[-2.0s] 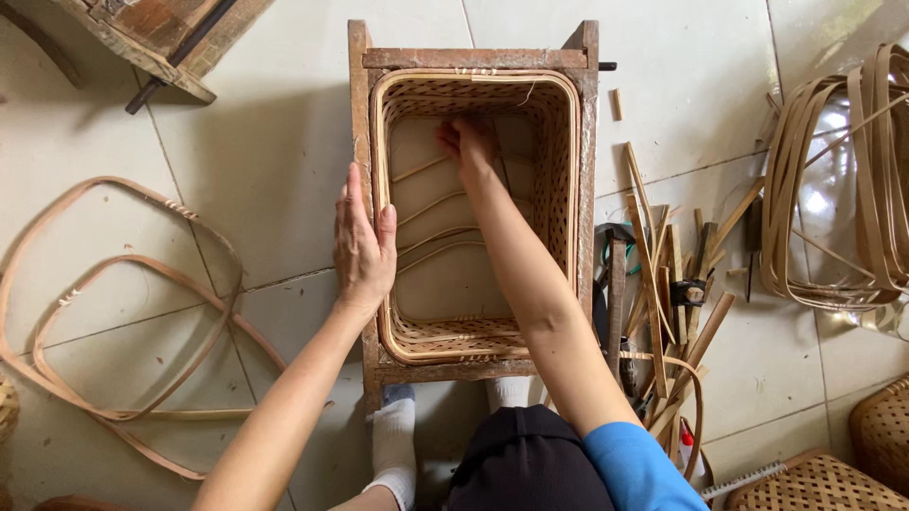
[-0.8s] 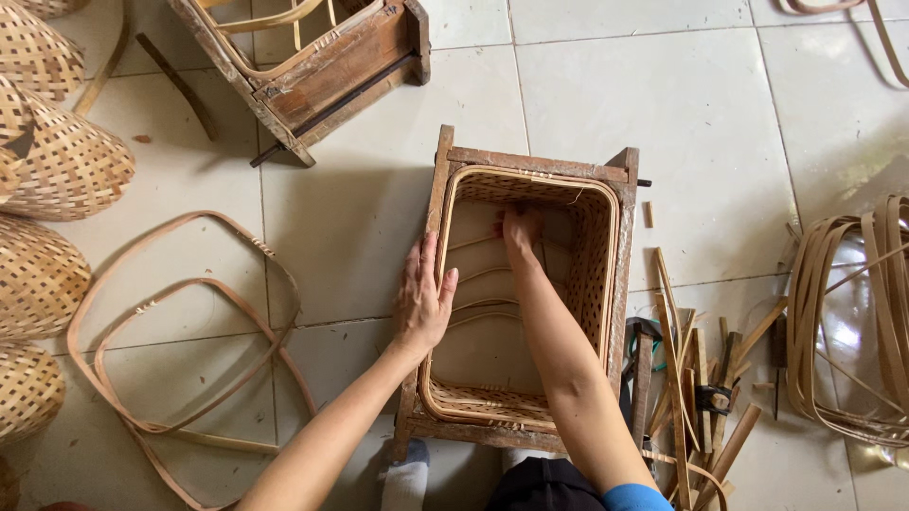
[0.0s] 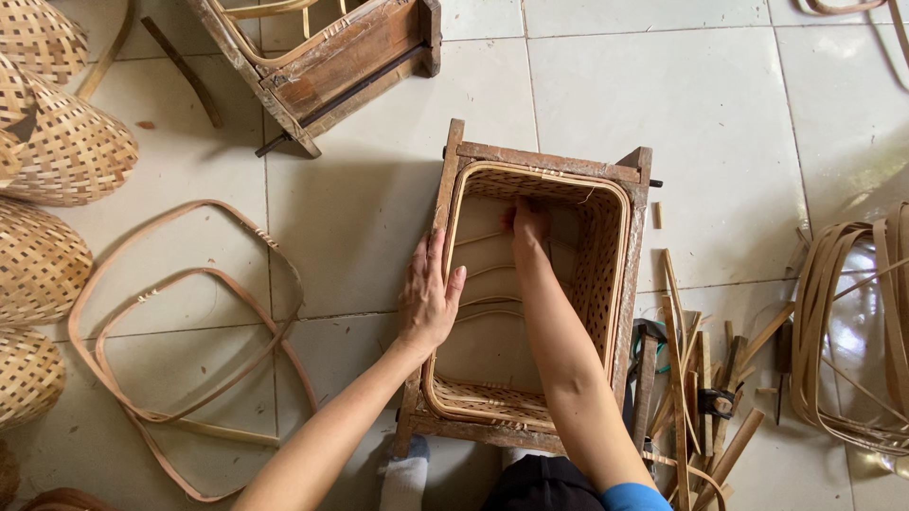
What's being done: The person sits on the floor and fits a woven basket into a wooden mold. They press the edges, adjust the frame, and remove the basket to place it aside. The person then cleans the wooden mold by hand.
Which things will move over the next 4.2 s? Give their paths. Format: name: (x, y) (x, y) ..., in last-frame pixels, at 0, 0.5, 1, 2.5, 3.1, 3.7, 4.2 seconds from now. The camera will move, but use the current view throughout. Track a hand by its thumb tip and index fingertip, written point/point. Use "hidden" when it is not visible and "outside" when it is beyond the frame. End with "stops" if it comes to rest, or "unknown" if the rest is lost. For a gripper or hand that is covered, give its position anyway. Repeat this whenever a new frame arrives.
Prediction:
right hand: (520, 195)/(514, 202) (523, 195)/(514, 199) (524, 193)/(517, 198) (525, 192)/(516, 198) (526, 194)/(514, 198) (521, 241)/(517, 244) (512, 318)/(499, 298)

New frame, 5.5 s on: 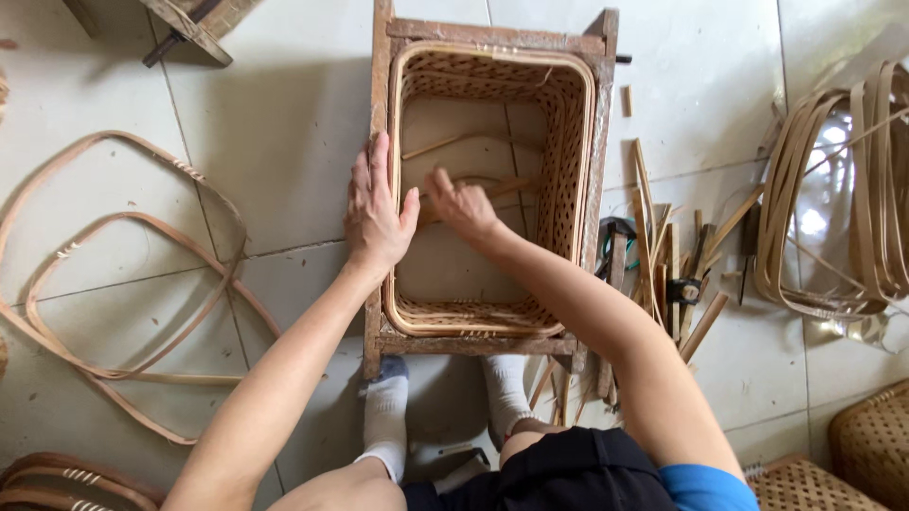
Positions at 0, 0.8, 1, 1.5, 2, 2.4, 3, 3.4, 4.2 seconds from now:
bunch of short bamboo strips: (476, 185) (466, 165) (471, 184) (587, 160) (629, 277) stops
thin bamboo hoop: (487, 192) (487, 192) (487, 192) (487, 192) (487, 192) (489, 202) (491, 201) (487, 219) (549, 288)
left hand: (415, 191)/(378, 135) (422, 192)/(389, 133) (424, 190)/(392, 133) (468, 226)/(459, 184) (575, 351)/(526, 316) (573, 364)/(521, 335) (569, 366)/(510, 339) (553, 321)/(525, 305) (442, 279)/(449, 237)
right hand: (457, 203)/(443, 183) (447, 163)/(433, 139) (446, 188)/(447, 180) (620, 174)/(622, 172) (531, 263)/(531, 257) (530, 286)/(559, 284) (520, 286)/(551, 279) (521, 301)/(540, 291) (547, 376)/(541, 354)

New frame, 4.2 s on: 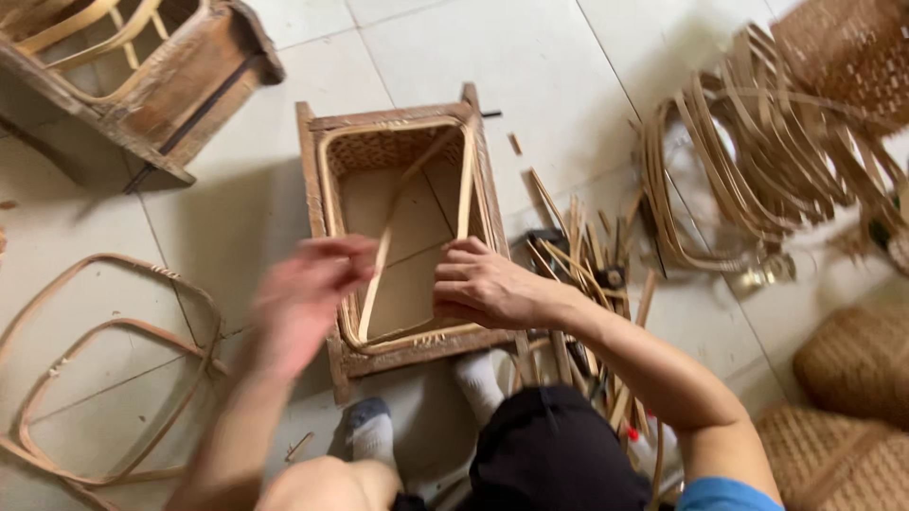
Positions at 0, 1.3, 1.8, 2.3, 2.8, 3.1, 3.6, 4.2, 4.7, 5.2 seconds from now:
thin bamboo hoop: (415, 238) (742, 326) (667, 222) (663, 185) stops
dark metal socket wrench: hidden hidden hidden (582, 343) (610, 326) (562, 331) (540, 324) (551, 331) stops
left hand: (355, 273)/(358, 244) (303, 460)/(278, 421) (294, 409)/(255, 365) (339, 387)/(304, 333) (354, 385)/(349, 369) (356, 382)/(348, 364) (353, 385)/(346, 366) (361, 379)/(340, 350) stops
right hand: (440, 312)/(434, 298) (677, 305)/(685, 308) (621, 270)/(623, 269) (580, 340)/(587, 336) (593, 327)/(604, 319) (560, 341)/(553, 323) (522, 344)/(521, 338) (519, 342)/(523, 336) (512, 344)/(518, 338) (533, 344)/(529, 334)

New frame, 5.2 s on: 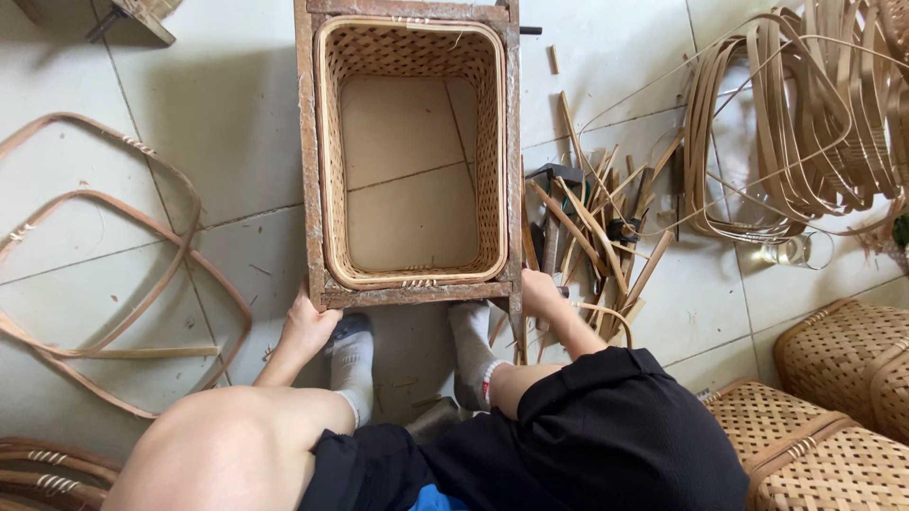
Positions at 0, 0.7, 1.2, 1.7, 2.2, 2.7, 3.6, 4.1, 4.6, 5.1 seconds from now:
left hand: (336, 308)/(316, 275) (344, 304)/(309, 275) (341, 312)/(308, 285) (338, 312)/(308, 288) (336, 315)/(310, 283) (340, 316)/(312, 286) (340, 315)/(314, 304) (330, 318)/(306, 306) stops
right hand: (523, 303)/(520, 293) (521, 316)/(510, 298) (523, 291)/(520, 265) (513, 289)/(512, 287) (531, 296)/(528, 267) (526, 290)/(525, 271) (521, 301)/(520, 271) (535, 295)/(525, 282) (532, 280)/(525, 271) (532, 277)/(521, 270)

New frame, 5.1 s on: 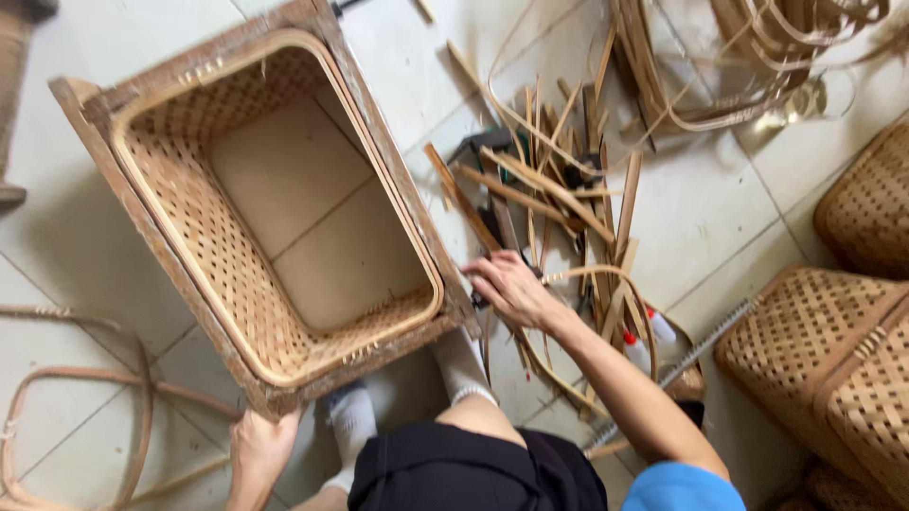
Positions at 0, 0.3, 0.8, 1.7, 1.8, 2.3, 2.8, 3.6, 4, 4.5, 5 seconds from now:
dark metal socket wrench: (500, 288) (493, 284) (502, 308) outside outside outside (394, 2) (388, 4) (399, 6) (378, 0) (387, 9)
left hand: (297, 403)/(280, 398) (296, 409)/(281, 409) (309, 413)/(290, 392) (119, 84)/(126, 109) (116, 88)/(127, 110) (121, 92)/(134, 111) (129, 94)/(145, 110) (120, 91)/(122, 113) (117, 90)/(95, 95) stops
right hand: (476, 279)/(466, 271) (488, 273)/(472, 274) (488, 319)/(474, 286) (377, 3)/outside (362, 18)/(371, 10) (355, 1)/outside (346, 21)/(357, 13) (357, 1)/outside (358, 27)/(366, 27) (353, 49)/(348, 21) (371, 50)/(344, 5)

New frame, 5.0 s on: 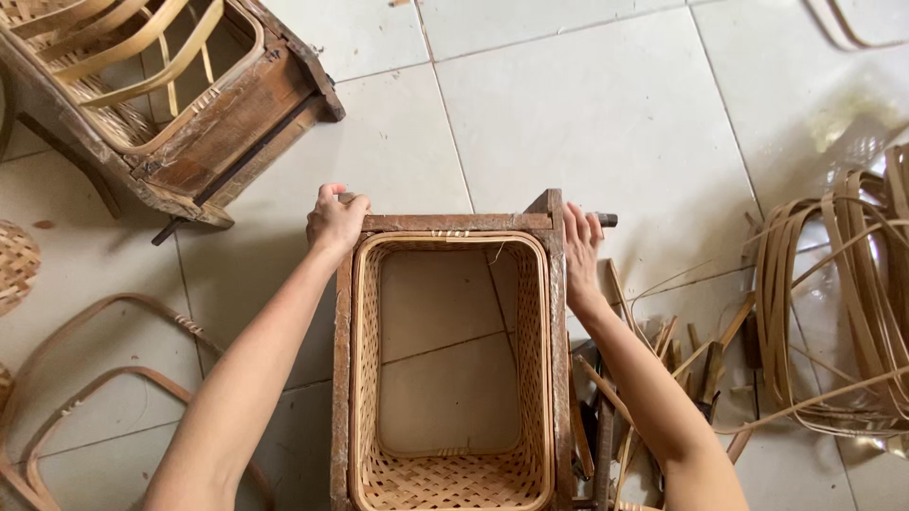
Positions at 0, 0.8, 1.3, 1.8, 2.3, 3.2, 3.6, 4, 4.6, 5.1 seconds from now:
dark metal socket wrench: (589, 220) (590, 209) (580, 207) (579, 208) (580, 209) (578, 214) (587, 212) (649, 232) hidden hidden
left hand: (366, 200)/(340, 186) (362, 198)/(338, 184) (360, 200)/(357, 210) (355, 199)/(351, 208) (349, 190)/(349, 200) (348, 188)/(319, 187) (350, 188)/(326, 189) (348, 189)/(331, 196) (363, 260)/(318, 199) (357, 257)/(312, 197)
right hand: (558, 238)/(557, 204) (555, 231)/(558, 194) (552, 212)/(550, 186) (548, 208)/(543, 196) (558, 251)/(557, 220) (562, 232)/(552, 212) (562, 200)/(557, 188) (633, 241)/(628, 213) outside outside

